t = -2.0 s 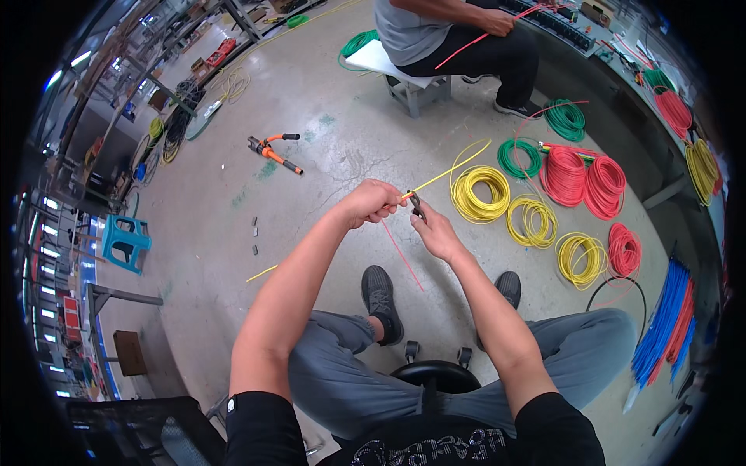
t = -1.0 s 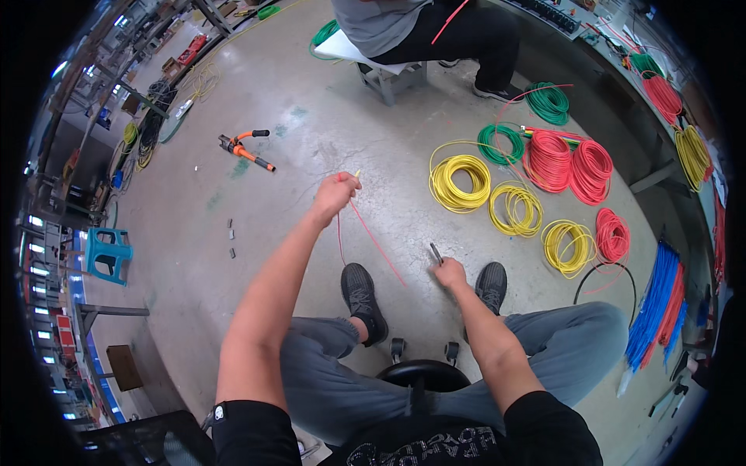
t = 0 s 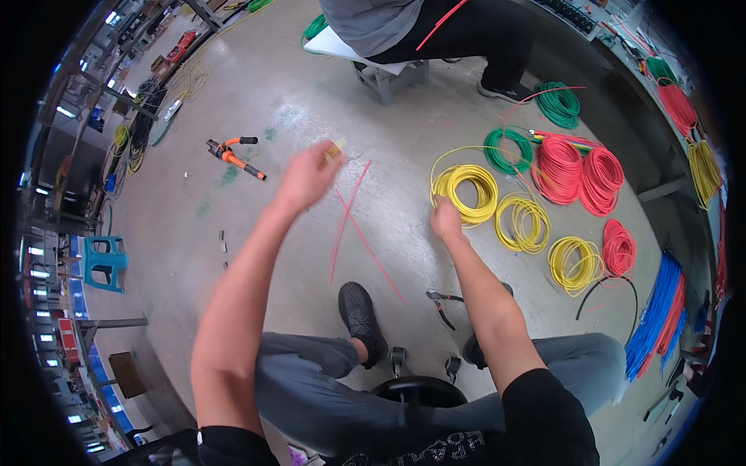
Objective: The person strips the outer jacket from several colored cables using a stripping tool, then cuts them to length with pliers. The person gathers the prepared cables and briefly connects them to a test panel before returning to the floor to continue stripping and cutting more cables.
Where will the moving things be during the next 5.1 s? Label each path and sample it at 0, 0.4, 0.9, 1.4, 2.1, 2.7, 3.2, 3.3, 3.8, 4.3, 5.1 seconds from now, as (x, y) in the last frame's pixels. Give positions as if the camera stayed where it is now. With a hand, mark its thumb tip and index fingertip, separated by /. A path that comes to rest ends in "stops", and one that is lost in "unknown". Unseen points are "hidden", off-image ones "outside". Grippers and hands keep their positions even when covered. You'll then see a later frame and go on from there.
short yellow wire piece: (336, 151) (300, 231) (332, 220) (389, 225) (339, 303) (238, 453) (315, 376) (338, 361) (403, 310) (467, 291) (475, 288)
left hand: (340, 155)/(331, 156) (368, 217)/(363, 216) (402, 231)/(400, 226) (456, 237)/(455, 238) (421, 311)/(421, 309) (322, 421)/(314, 418) (426, 303)/(411, 315) (450, 290)/(436, 303) (409, 254)/(399, 262) (411, 327)/(404, 337) (382, 320)/(385, 321)
right hand: (432, 208)/(436, 198) (429, 208)/(431, 201) (431, 228)/(433, 225) (479, 242)/(487, 233) (504, 219)/(505, 216) (508, 196)/(505, 194) (315, 368)/(288, 340) (295, 386)/(278, 382) (417, 292)/(387, 286) (501, 257)/(479, 252) (435, 289)/(425, 287)

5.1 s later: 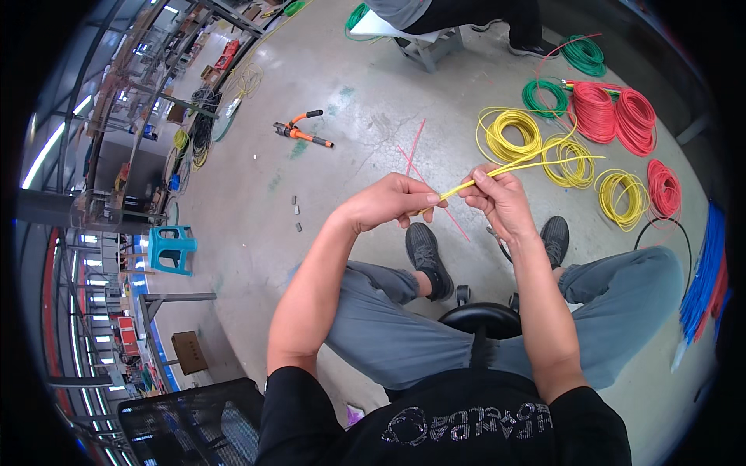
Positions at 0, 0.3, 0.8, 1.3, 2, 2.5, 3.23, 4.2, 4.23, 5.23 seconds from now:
black-handled cutting pliers: (498, 240) (498, 240) (498, 240) (498, 240) (498, 240) (498, 240) (498, 240) (498, 240) (498, 240) (491, 180)
short yellow wire piece: (513, 168) (509, 170) (522, 165) (522, 167) (526, 170) (540, 171) (487, 179) (392, 181) (397, 171) (392, 166)
left hand: (438, 198)/(442, 207) (410, 179)/(435, 188) (405, 168)/(423, 172) (402, 171)/(422, 171) (401, 164)/(422, 162) (414, 176)/(422, 179) (376, 232)/(375, 245) (472, 160)/(468, 164) (472, 160)/(467, 164) (468, 155)/(465, 157)
right hand: (480, 172)/(473, 174) (486, 166)/(479, 168) (495, 160)/(488, 159) (489, 161)/(481, 162) (489, 161)/(481, 162) (474, 166)/(469, 168) (513, 149)/(501, 159) (445, 180)/(442, 183) (454, 190)/(457, 187) (481, 185)/(478, 186)

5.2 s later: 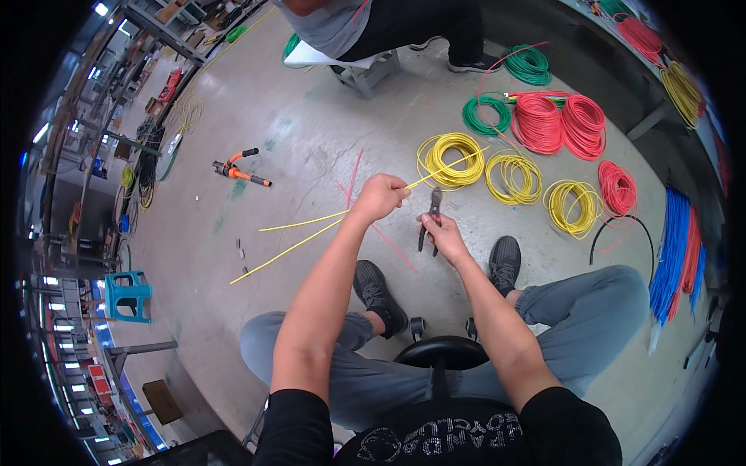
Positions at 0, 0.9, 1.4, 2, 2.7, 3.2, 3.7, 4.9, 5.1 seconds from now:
black-handled cutting pliers: (434, 214) (429, 207) (440, 218) (457, 256) (462, 260) (474, 266) stops
short yellow wire piece: (326, 218) (323, 232) (323, 244) (316, 221) (377, 239) (351, 241) stops
short yellow wire piece: hidden hidden (307, 259) (302, 223) (333, 222) (351, 202) (358, 214) (366, 220) (366, 220)
long red wire: (480, 89) (480, 89) (480, 89) (480, 89) (480, 89) (480, 89) (479, 104) (479, 186) (470, 193)
left hand: (407, 192)/(405, 194) (416, 199)/(414, 205) (407, 213)/(405, 219) (374, 202)/(372, 200) (386, 210)/(383, 209) (375, 237)/(377, 238) (391, 258)/(393, 259) (542, 182)/(540, 182) (533, 189)/(531, 188)
right hand: (424, 219)/(420, 220) (423, 217)/(428, 206) (427, 232)/(436, 233) (455, 268)/(462, 263) (466, 266)/(473, 260) (475, 240)/(476, 240) (511, 158)/(512, 155) (567, 154)/(561, 161) (554, 163)/(548, 164)

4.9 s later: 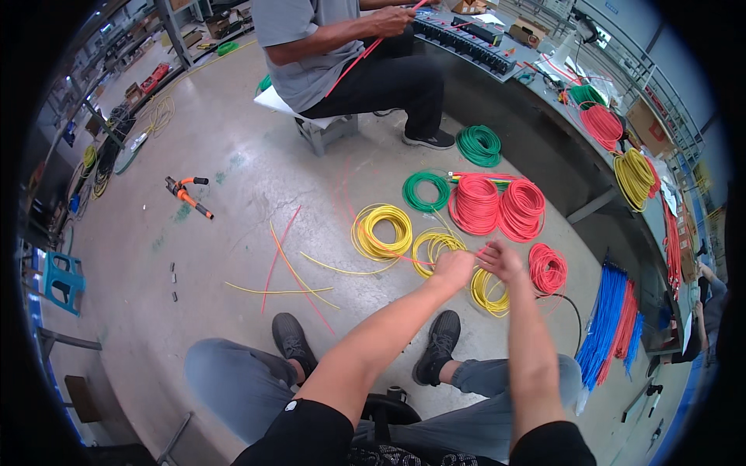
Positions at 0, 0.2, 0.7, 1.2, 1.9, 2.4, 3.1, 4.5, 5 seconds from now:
long red wire: (408, 260) (398, 265) (372, 295) (359, 297) (355, 287) (421, 242) (393, 269) (371, 269) (371, 269)
left hand: (468, 265)/(467, 264) (457, 271)/(456, 269) (272, 362)/(269, 359) (240, 311)/(237, 306) (239, 272)/(236, 269) (273, 266)/(278, 234) (341, 277)/(351, 250) (407, 259)/(399, 246) (408, 258)/(401, 246)
right hand: (501, 239)/(494, 244) (486, 246)/(480, 247) (485, 223)/(486, 222) (503, 243)/(479, 234) (394, 285)/(383, 278) (431, 241)/(426, 241) (408, 256)/(408, 265) (472, 159)/(485, 145) (460, 163)/(470, 151)

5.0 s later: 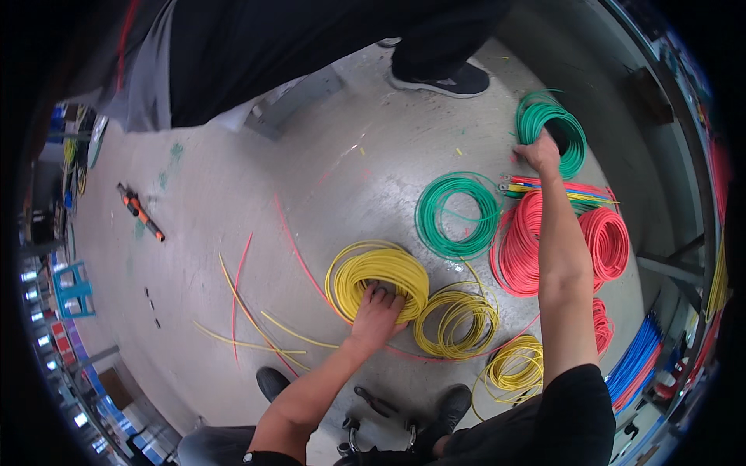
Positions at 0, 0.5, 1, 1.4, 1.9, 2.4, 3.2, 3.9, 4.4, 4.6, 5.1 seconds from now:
large yellow wire coil: (379, 285) (405, 298) (402, 334) stops
large green wire coil: (551, 137) (418, 158) (351, 250) (353, 255) (340, 268) stops
long green wire strand: hidden hidden hidden hidden (198, 334) (179, 436) outside (253, 444) outside outside outside
long red wire: (396, 351) (396, 351) (396, 351) (396, 351) (381, 316) (346, 329) (301, 349) stops
left hand: (407, 319)/(400, 300) (418, 328)/(422, 317) (330, 304)/(336, 292) (284, 276)/(285, 268) (261, 388)/(259, 386) (173, 436)/(165, 436) outside outside/(258, 456) outside outside outside
right hand: (519, 147)/(537, 126) (401, 206)/(406, 181) (379, 295)/(361, 283) (378, 294)/(362, 281) (391, 295)/(382, 294) (351, 349)/(354, 332) (214, 355)/(212, 358) (247, 413)/(241, 422) (392, 316)/(399, 337) (412, 299)/(425, 305) (424, 285)/(378, 296)

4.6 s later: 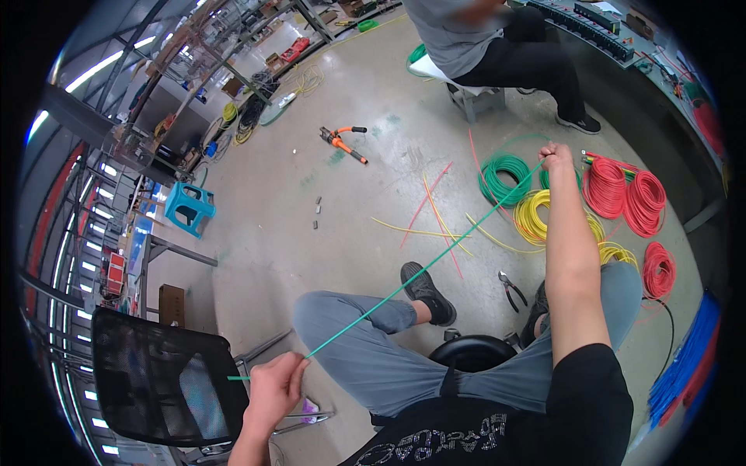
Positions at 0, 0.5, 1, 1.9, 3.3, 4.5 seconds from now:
short yellow wire piece: (439, 217) (439, 217) (439, 217) (439, 217) (440, 215) (404, 218)
long green wire strand: (420, 273) (426, 293) (436, 197) (421, 310) (426, 217) (395, 172)
short red wire piece: (449, 242) (449, 242) (449, 242) (449, 242) (449, 242) (434, 207)
left hand: (304, 363)/(298, 365) (282, 357)/(279, 355) (402, 258)/(404, 264) (362, 428)/(369, 437) (388, 256)/(389, 259) (340, 223)/(345, 224)
right hand: (549, 143)/(554, 143) (552, 132)/(538, 134) (406, 246)/(402, 246) (455, 181)/(457, 187) (460, 255)/(462, 252) (434, 224)/(439, 225)

